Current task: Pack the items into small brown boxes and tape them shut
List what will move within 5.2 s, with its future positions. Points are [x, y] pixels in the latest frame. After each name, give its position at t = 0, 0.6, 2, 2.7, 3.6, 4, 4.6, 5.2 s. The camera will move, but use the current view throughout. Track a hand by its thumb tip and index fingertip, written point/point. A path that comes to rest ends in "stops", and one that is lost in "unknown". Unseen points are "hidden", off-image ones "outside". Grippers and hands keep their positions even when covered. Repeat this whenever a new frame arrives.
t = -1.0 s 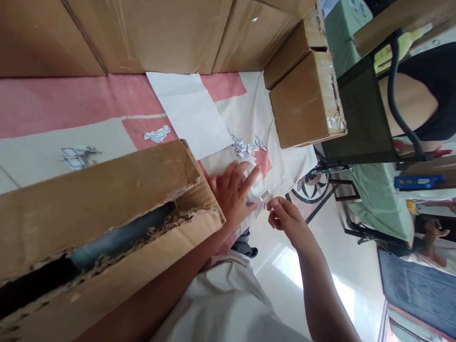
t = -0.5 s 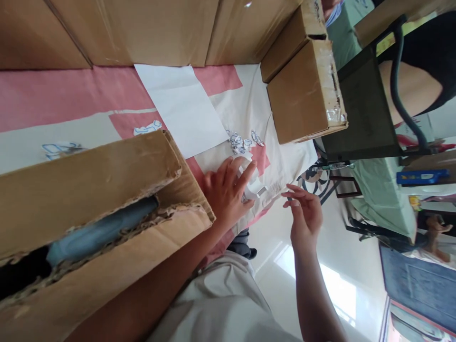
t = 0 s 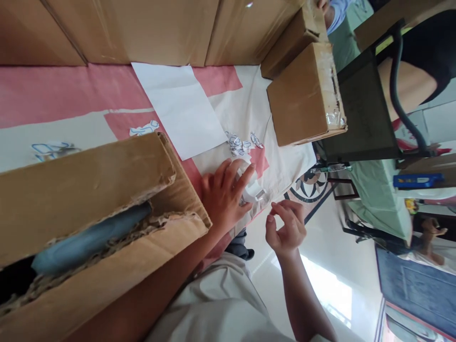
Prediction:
strip of clear tape: [269, 204] [260, 198] hidden hidden hidden hidden hidden [260, 197]
right hand: [271, 214]/[271, 205] [264, 207]/[260, 195] [261, 193]/[270, 167] [257, 194]/[261, 167] [263, 168]/[254, 161] [261, 158]/[249, 155] [257, 156]/[245, 157] [274, 197]/[263, 196]

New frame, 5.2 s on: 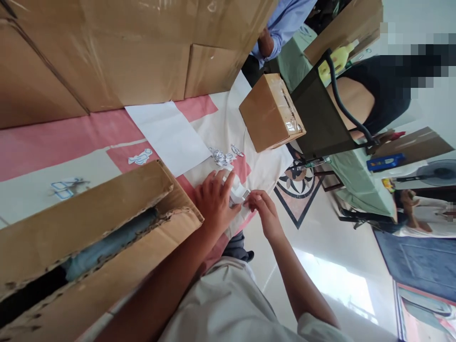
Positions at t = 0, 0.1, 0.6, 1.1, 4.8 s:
left hand: [235, 197]/[233, 173] [237, 197]/[232, 173] [236, 197]/[231, 172] [235, 199]/[231, 172] [199, 298]/[215, 290]
right hand: [257, 195]/[249, 197] [250, 199]/[247, 199] [248, 201]/[253, 207] [249, 205]/[251, 198] [298, 197]/[303, 191]

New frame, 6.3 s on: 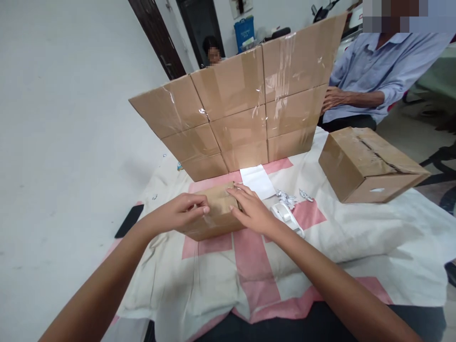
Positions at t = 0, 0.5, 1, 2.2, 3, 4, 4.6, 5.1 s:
bunch of small paper cutouts: [292, 198] [292, 198] [292, 198] [292, 198] [285, 197] [281, 192] [286, 185] [286, 183]
strip of clear tape: [219, 199] [223, 195] [222, 193] [292, 191] [284, 193] hidden hidden hidden
left hand: [211, 209]/[199, 219] [215, 209]/[207, 206] [213, 202]/[208, 202] [277, 187]/[277, 192] [275, 192]/[278, 190] [272, 189]/[275, 190] [271, 190]/[275, 185] [273, 190]/[276, 184]
right hand: [231, 206]/[225, 190] [234, 206]/[226, 192] [235, 206]/[228, 193] [313, 193]/[304, 192] [295, 196]/[288, 196] [299, 190]/[294, 188] [302, 186]/[293, 183] [299, 182]/[297, 181]

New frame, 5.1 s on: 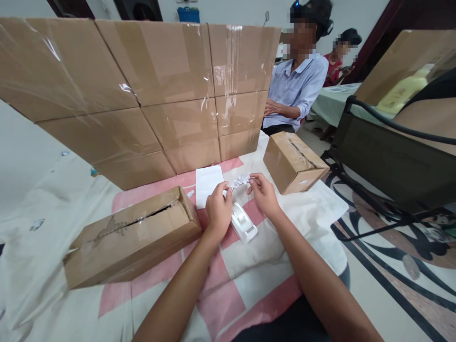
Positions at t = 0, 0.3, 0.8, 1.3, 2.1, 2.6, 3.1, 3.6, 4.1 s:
bunch of small paper cutouts: [240, 182] [240, 186] [237, 191] [238, 187] [245, 183] [247, 188] [243, 188] stops
left hand: [228, 190]/[230, 184] [226, 189]/[227, 180] [232, 185]/[234, 189] [230, 182]/[233, 186] [214, 182]/[218, 187] [219, 180]/[222, 185] [221, 180]/[224, 186] [226, 182]/[229, 188] [240, 187]/[242, 191]
right hand: [251, 180]/[249, 179] [250, 180]/[247, 183] [239, 192]/[237, 192] [236, 193]/[236, 181] [250, 182]/[249, 193] [252, 181]/[249, 177] [250, 186]/[243, 186] [251, 185]/[253, 189] [242, 192]/[246, 191]

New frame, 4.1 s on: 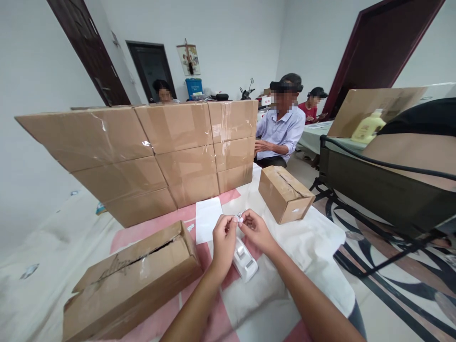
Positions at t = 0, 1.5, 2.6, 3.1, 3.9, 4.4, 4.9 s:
long brown cardboard box: [134, 282] [134, 282] [134, 282] [134, 282] [134, 282] [154, 274] [157, 280]
strip of clear tape: hidden hidden hidden [244, 224] [220, 256] [224, 244] [198, 251]
right hand: [239, 223]/[242, 223] [272, 203]/[274, 212] [269, 204]/[268, 213] [245, 223]/[246, 229] [225, 261]/[222, 264] [230, 245]/[223, 248] [205, 258]/[199, 258]

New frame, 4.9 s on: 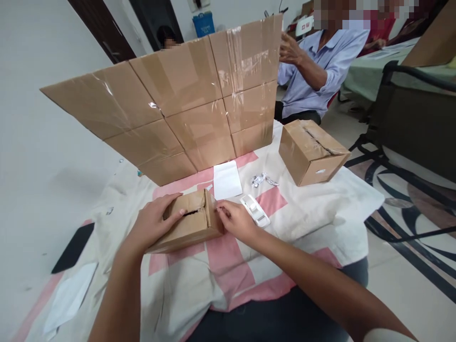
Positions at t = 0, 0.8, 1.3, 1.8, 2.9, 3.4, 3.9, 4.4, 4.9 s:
long brown cardboard box: [182, 222] [183, 221] [184, 220] [183, 221] [184, 223] [185, 212] [384, 231] [345, 207] [332, 204]
small brown cardboard box: [312, 152] [312, 152] [312, 152] [312, 152] [312, 152] [312, 152] [312, 152] [300, 148] [295, 147]
right hand: [220, 210]/[214, 211] [219, 214]/[213, 216] [222, 228]/[213, 222] [222, 227]/[212, 213] [206, 249]/[214, 198] [218, 252]/[238, 190] [362, 269]/outside [328, 234]/[451, 255] [315, 230]/[418, 244]

